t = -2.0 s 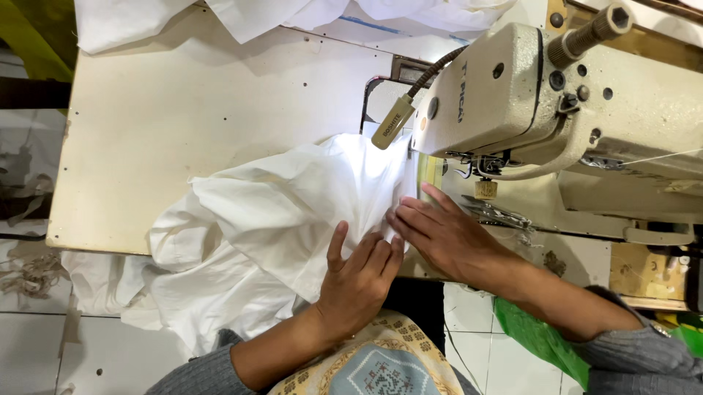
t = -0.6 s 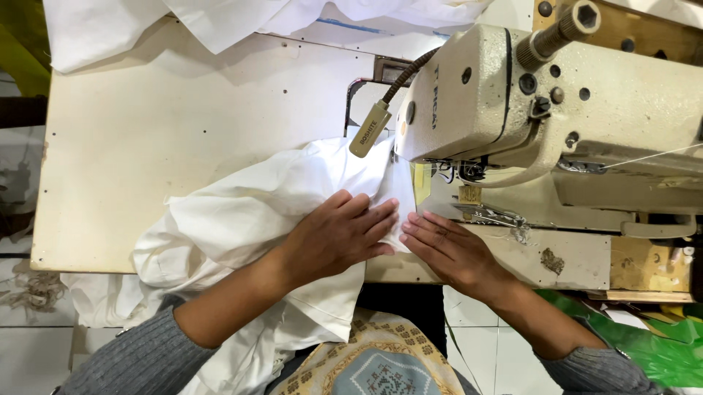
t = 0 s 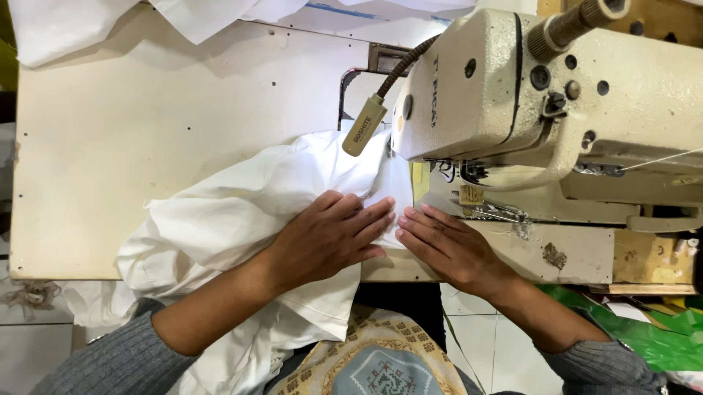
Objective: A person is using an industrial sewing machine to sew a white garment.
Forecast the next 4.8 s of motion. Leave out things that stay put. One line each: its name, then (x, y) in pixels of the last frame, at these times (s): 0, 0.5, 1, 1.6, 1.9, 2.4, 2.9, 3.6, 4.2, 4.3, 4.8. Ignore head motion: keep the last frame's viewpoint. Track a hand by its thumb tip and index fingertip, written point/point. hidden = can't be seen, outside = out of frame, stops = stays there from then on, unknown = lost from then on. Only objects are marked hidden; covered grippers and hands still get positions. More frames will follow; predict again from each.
white garment: (247, 228) (246, 222) (250, 206) (260, 232) (250, 229) (246, 242) (266, 262) (147, 187) (149, 194) (145, 192) (134, 191)
left hand: (384, 255)/(396, 213) (385, 230)/(388, 195) (388, 205)/(387, 172) (358, 128)/(358, 122) (334, 116)/(321, 109) (331, 163)/(311, 168) (301, 230)/(285, 141) (103, 37)/(80, 22) (365, 247)/(376, 254) (364, 248)/(381, 249) (384, 255)/(392, 243)
right hand: (417, 250)/(396, 233) (409, 227)/(394, 215) (411, 201)/(395, 189) (403, 201)/(400, 194) (402, 185)/(396, 174) (392, 193)/(385, 195) (401, 220)/(401, 214) (400, 252)/(394, 252) (394, 272)/(384, 269) (393, 271)/(384, 269) (411, 214)/(395, 212)

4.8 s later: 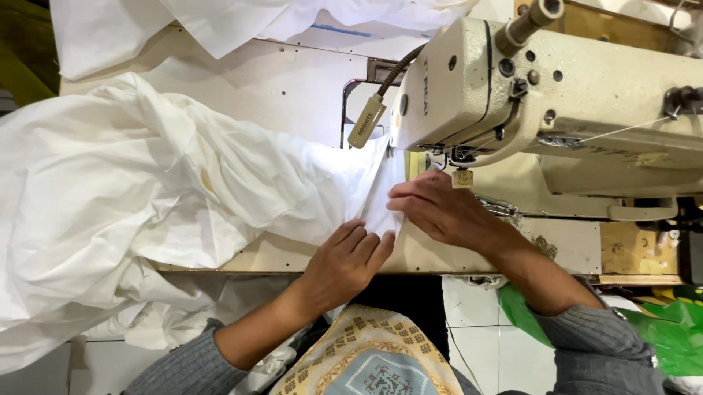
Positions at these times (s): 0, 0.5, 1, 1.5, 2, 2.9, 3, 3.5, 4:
left hand: (384, 245)/(392, 235) (394, 242)/(388, 242) (403, 247)/(392, 249) (396, 254)/(400, 255) (402, 257)/(399, 256) (400, 262)/(399, 257) (397, 262)/(399, 257) (409, 251)/(394, 201) (399, 258)/(393, 217)
right hand: (409, 209)/(394, 208) (402, 206)/(394, 209) (403, 214)/(402, 211) (401, 205)/(388, 213) (384, 209)/(393, 212) (382, 229)/(387, 226) (390, 229)/(391, 227) (405, 250)/(392, 236) (410, 250)/(392, 237)

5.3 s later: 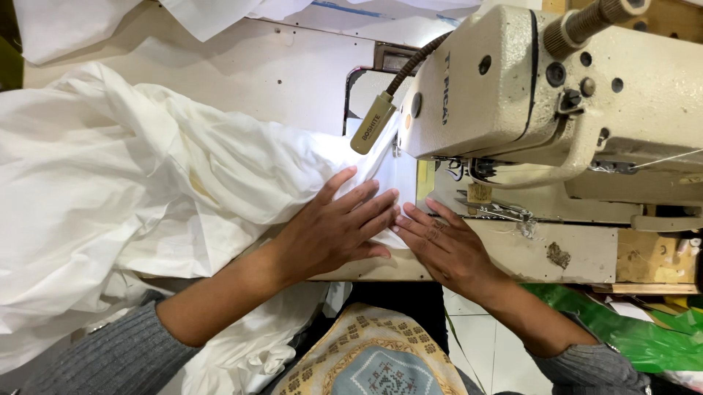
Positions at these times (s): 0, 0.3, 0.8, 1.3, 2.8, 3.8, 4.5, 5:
white garment: (148, 192) (151, 184) (153, 172) (143, 186) (149, 229) (151, 228) (149, 228) (153, 223)
left hand: (394, 254)/(402, 203) (394, 232)/(399, 188) (395, 202)/(395, 162) (383, 138)/(376, 128) (371, 270)/(377, 274) (370, 279)/(386, 275) (377, 276)/(386, 277) (395, 278)/(382, 233)
right hand: (410, 246)/(392, 231) (410, 225)/(396, 212) (407, 199)/(393, 186) (401, 199)/(399, 187) (392, 206)/(388, 204) (387, 225)/(388, 222) (379, 214)/(384, 214) (403, 250)/(392, 234)

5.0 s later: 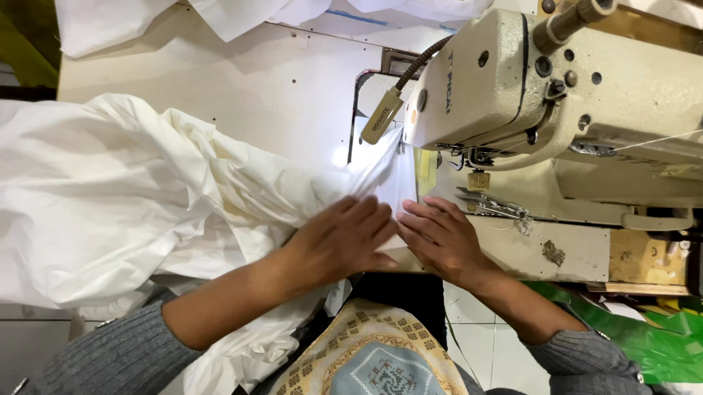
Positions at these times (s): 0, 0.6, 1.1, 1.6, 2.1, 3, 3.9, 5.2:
white garment: (170, 208) (170, 210) (171, 209) (173, 204) (174, 198) (170, 186) (163, 220) (162, 227)
left hand: (396, 268)/(384, 226) (389, 265)/(402, 216) (388, 266)/(401, 213) (388, 265)/(401, 209) (392, 241)/(402, 190) (400, 211)/(394, 161) (363, 253)/(377, 243) (399, 255)/(396, 247)
right hand: (404, 242)/(393, 228) (410, 246)/(396, 234) (411, 250)/(393, 234) (413, 246)/(394, 227) (412, 228)/(396, 209) (409, 193)/(396, 180) (394, 240)/(390, 233) (382, 199)/(392, 201)

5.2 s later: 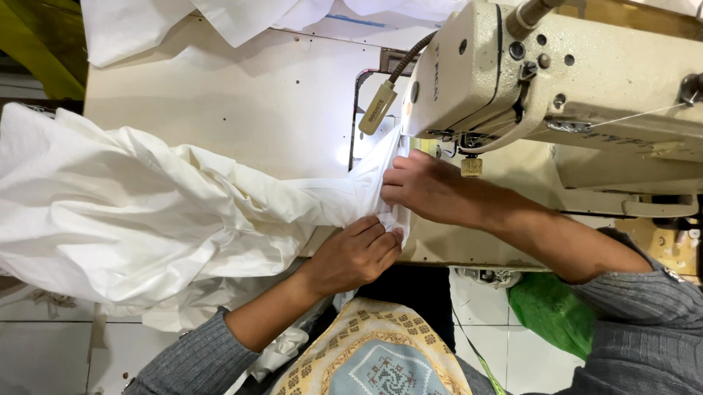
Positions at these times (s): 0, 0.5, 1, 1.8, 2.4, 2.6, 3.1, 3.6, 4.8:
white garment: (181, 219) (186, 214) (182, 214) (181, 203) (177, 203) (181, 200) (179, 199) (178, 197) (182, 188)
left hand: (403, 244)/(399, 236) (423, 257)/(404, 227) (406, 259)/(405, 191) (400, 227)/(397, 174) (387, 202)/(389, 194) (386, 190)/(392, 187) (387, 191)/(391, 184) (386, 188)/(391, 178) (386, 164)/(396, 161)
right hand: (386, 193)/(397, 195) (405, 230)/(401, 217) (415, 232)/(398, 210) (409, 210)/(396, 191) (416, 194)/(405, 178) (416, 195)/(407, 182) (415, 199)/(404, 184) (418, 196)/(405, 182) (429, 175)/(408, 160)

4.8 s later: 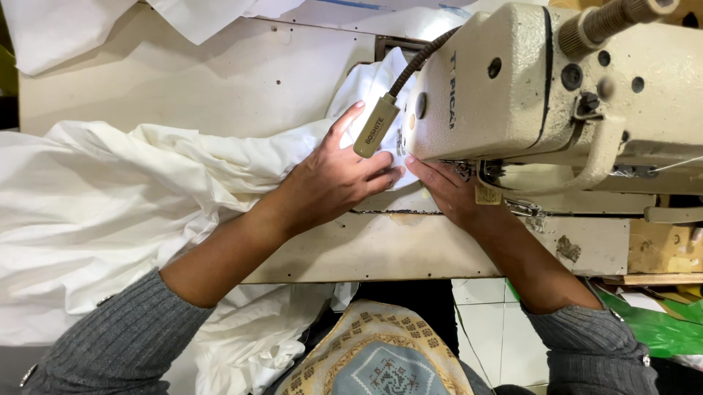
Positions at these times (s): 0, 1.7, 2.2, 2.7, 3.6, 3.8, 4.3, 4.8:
white garment: (148, 214) (143, 211) (129, 217) (104, 261) (117, 294) stops
metal thread snips: (523, 207) (523, 207) (523, 207) (523, 207) (340, 270) (329, 266) (323, 263) (321, 261)
left hand: (384, 173)/(395, 171) (382, 169)/(394, 161) (353, 161)/(358, 157) (258, 200)/(277, 193) (296, 270)/(311, 264) stops

